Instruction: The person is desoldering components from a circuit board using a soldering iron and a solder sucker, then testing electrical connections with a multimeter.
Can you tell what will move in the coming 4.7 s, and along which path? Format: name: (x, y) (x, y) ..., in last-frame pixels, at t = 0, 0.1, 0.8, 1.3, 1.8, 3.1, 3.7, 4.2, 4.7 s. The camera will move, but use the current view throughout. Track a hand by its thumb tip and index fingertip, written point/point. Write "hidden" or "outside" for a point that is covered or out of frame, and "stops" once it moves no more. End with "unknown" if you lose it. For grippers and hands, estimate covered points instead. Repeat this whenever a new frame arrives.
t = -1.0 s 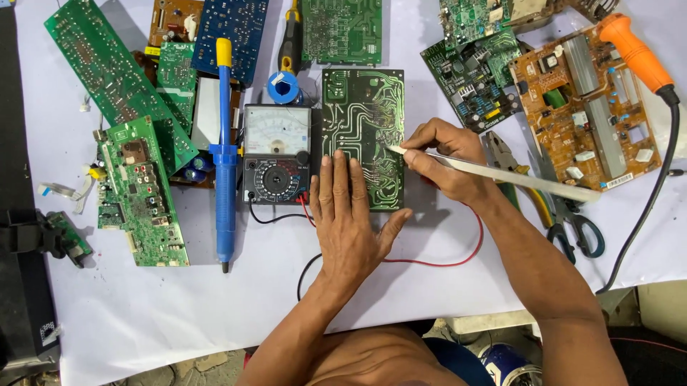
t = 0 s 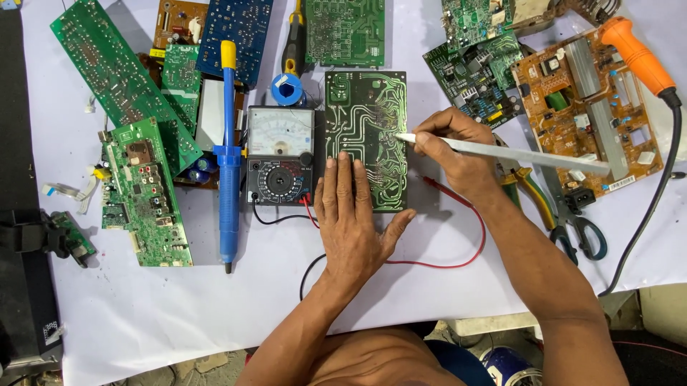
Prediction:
long flat metal scraping tool: (502, 152) (491, 161) (507, 148) (511, 156) (490, 161) (492, 160) (504, 156) (497, 162) (522, 146)
right hand: (419, 135)/(416, 130) (414, 136)/(412, 130) (418, 142)/(413, 141) (422, 141)/(417, 138) (412, 136)/(410, 129) (414, 133)/(408, 125) (415, 140)/(409, 138) (413, 141)/(409, 136) (421, 154)/(418, 153)

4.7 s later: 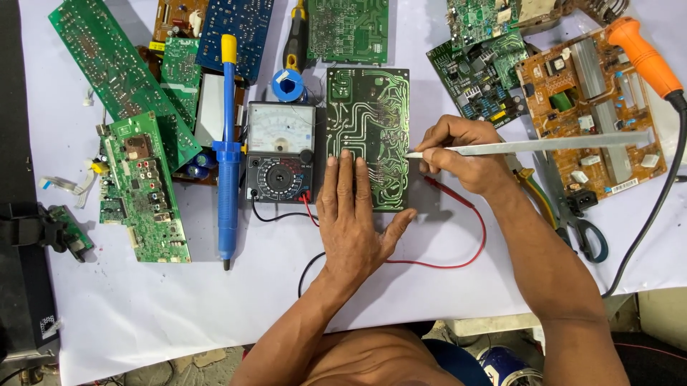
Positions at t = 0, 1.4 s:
long flat metal scraping tool: (528, 146) (505, 168)
right hand: (425, 153)/(421, 152) (408, 173)/(402, 167)

